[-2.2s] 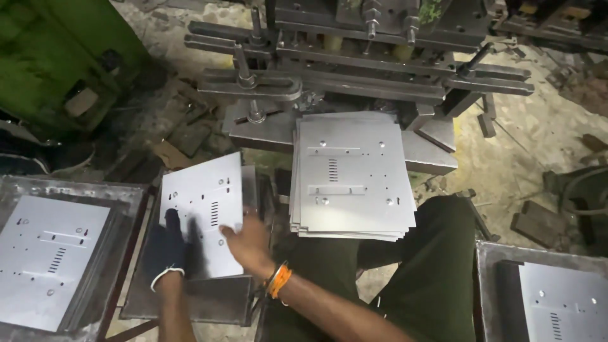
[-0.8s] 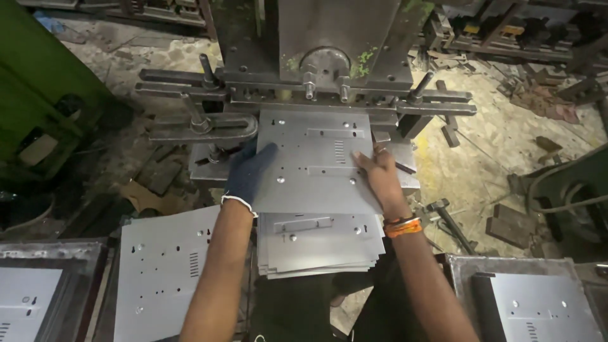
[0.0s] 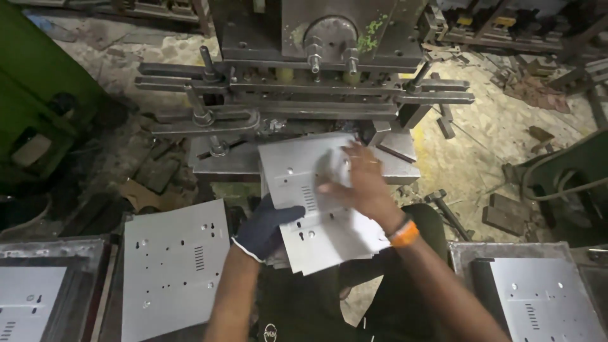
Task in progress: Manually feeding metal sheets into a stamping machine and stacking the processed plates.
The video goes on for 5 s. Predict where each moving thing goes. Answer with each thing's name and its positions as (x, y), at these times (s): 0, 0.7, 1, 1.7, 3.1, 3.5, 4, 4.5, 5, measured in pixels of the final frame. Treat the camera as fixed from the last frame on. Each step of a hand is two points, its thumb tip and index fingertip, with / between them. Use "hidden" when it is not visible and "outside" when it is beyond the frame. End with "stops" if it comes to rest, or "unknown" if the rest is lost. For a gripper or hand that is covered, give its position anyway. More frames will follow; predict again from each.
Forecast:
perforated metal sheet: (321, 201) (318, 144) (321, 144) (316, 213) stops
perforated metal sheet: (175, 269) (175, 269) (175, 269) (175, 269) (319, 171) (317, 146) (316, 151) (326, 199) (319, 151)
left hand: (297, 209)/(304, 187) (277, 129)/(285, 129) (262, 128)/(273, 128) (219, 180)/(219, 172) (281, 173)/(282, 160) (277, 134)/(276, 130) (271, 139)/(277, 141) (296, 213)/(302, 191) (279, 142)/(281, 136)
right hand: (325, 190)/(339, 163) (365, 139)/(366, 137) (364, 141)/(362, 141) (345, 168)/(360, 145) (366, 168)/(365, 159) (361, 138)/(363, 141) (346, 147)/(359, 151) (313, 194)/(327, 159) (377, 140)/(378, 134)

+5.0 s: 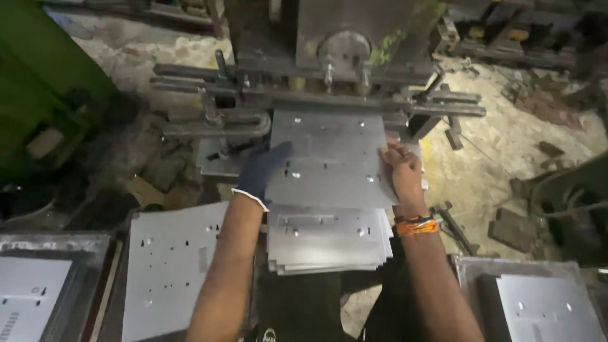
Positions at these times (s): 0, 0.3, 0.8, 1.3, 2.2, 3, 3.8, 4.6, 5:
perforated metal sheet: (329, 158) (323, 151) (323, 241) (323, 241) (323, 241) (323, 241) (323, 241) (323, 241) hidden
perforated metal sheet: (177, 271) (177, 271) (177, 271) (177, 263) (329, 171) (323, 152) (329, 159) (314, 167) (320, 210)
left hand: (287, 147)/(290, 141) (281, 139)/(281, 138) (220, 179)/(217, 171) (142, 264)/(127, 281) (289, 171)/(291, 156) (278, 138)/(283, 136) (291, 175)/(294, 157) (263, 170)/(265, 164) (130, 253)/(98, 260)
right hand: (386, 149)/(387, 142) (377, 143)/(387, 144) (369, 166)/(380, 160) (199, 278)/(218, 257) (370, 169)/(369, 166) (355, 142)/(371, 147) (376, 159)/(380, 161) (357, 163)/(365, 155) (203, 262)/(204, 237)

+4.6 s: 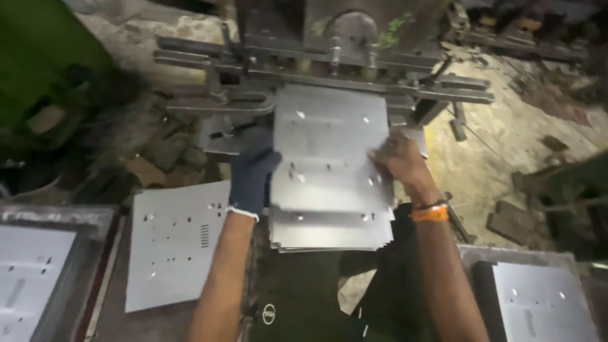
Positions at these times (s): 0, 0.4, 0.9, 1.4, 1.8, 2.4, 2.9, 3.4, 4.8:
perforated metal sheet: (332, 150) (337, 194) (337, 194) (337, 194) (337, 194) (337, 194) (337, 194) (337, 194) hidden
perforated metal sheet: (179, 245) (182, 244) (183, 236) (340, 135) (342, 129) (344, 129) (336, 192) (344, 130) (340, 192)
left hand: (275, 153)/(277, 147) (140, 229)/(109, 234) (153, 233)/(147, 238) (295, 139)/(297, 137) (294, 133)/(298, 127) (293, 135)/(297, 126) (287, 182)/(304, 180) (300, 131)/(305, 123) (160, 232)/(140, 237)
right hand: (371, 150)/(379, 143) (211, 241)/(214, 218) (220, 238)/(219, 226) (389, 139)/(392, 134) (387, 135)/(386, 129) (371, 133)/(390, 126) (322, 173)/(339, 126) (389, 136)/(395, 155) (198, 251)/(215, 234)

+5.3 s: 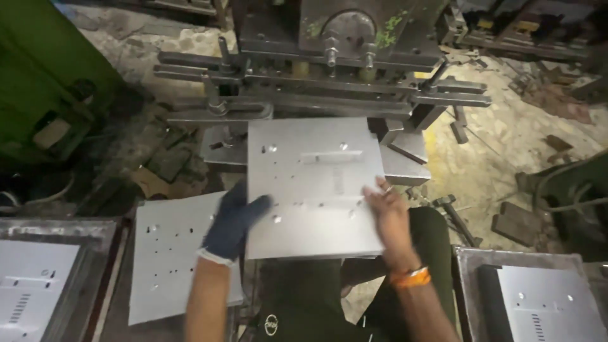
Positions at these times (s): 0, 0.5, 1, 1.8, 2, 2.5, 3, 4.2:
perforated metal sheet: (314, 188) (343, 141) (342, 135) (349, 184) (348, 149) (344, 133) (345, 132) (339, 201)
left hand: (269, 200)/(268, 177) (296, 127)/(298, 125) (294, 126)/(296, 124) (303, 201)/(317, 189) (293, 180)/(303, 175) (295, 130)/(299, 130) (290, 127)/(295, 124) (151, 239)/(142, 258)
right hand: (365, 192)/(369, 180) (390, 142)/(388, 136) (386, 138)/(383, 135) (352, 170)/(374, 129) (399, 150)/(403, 144) (389, 135)/(390, 138) (386, 135)/(390, 141) (206, 251)/(214, 237)

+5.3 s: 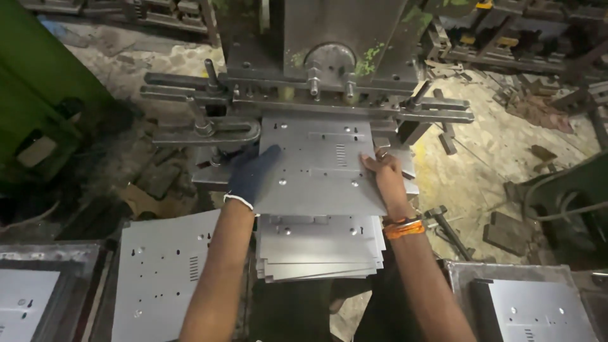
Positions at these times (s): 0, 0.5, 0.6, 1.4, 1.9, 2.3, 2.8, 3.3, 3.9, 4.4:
perforated metal sheet: (317, 165) (320, 167) (311, 199) (327, 169) (319, 168) (316, 171) (321, 208) hidden hidden hidden
stack of perforated metal sheets: hidden hidden hidden hidden hidden hidden (322, 216) (325, 216) (343, 223) (358, 235)
left hand: (275, 151)/(275, 146) (273, 157)/(277, 153) (271, 183)/(277, 170) (283, 160)/(286, 155) (272, 156)/(276, 151) (268, 158)/(270, 150) (267, 198)/(244, 186) (299, 206)/(276, 183) (324, 213)/(292, 178) (336, 202)/(316, 176)
right hand: (364, 157)/(369, 158) (351, 162)/(367, 155) (343, 179)/(350, 160) (375, 157)/(372, 158) (360, 150)/(371, 164) (359, 153)/(361, 160) (364, 194)/(394, 180) (365, 211)/(370, 216) (382, 208)/(374, 210) (394, 241)/(392, 233)

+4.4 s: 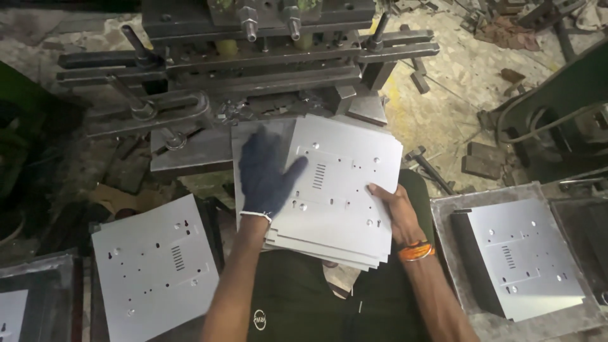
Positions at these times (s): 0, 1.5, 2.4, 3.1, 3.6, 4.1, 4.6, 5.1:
stack of perforated metal sheets: (333, 190) (332, 191) (312, 158) (383, 182) (554, 252) (541, 223) (550, 236) (550, 236)
perforated metal sheet: hidden hidden (331, 170) (331, 170) (331, 170) (331, 170) (331, 170) (327, 158)
left hand: (303, 161)/(276, 137) (306, 157)/(278, 155) (251, 164)/(221, 149) (305, 195)/(309, 170) (517, 246)/(504, 237) (511, 228)/(516, 228) (470, 234)/(464, 235) (283, 161)/(266, 150)
right hand: (370, 189)/(368, 181) (368, 181)/(366, 172) (355, 166)/(370, 148) (422, 172)/(414, 185) (557, 234)/(554, 260) (526, 210)/(541, 216) (519, 208)/(546, 207) (369, 163)/(372, 156)

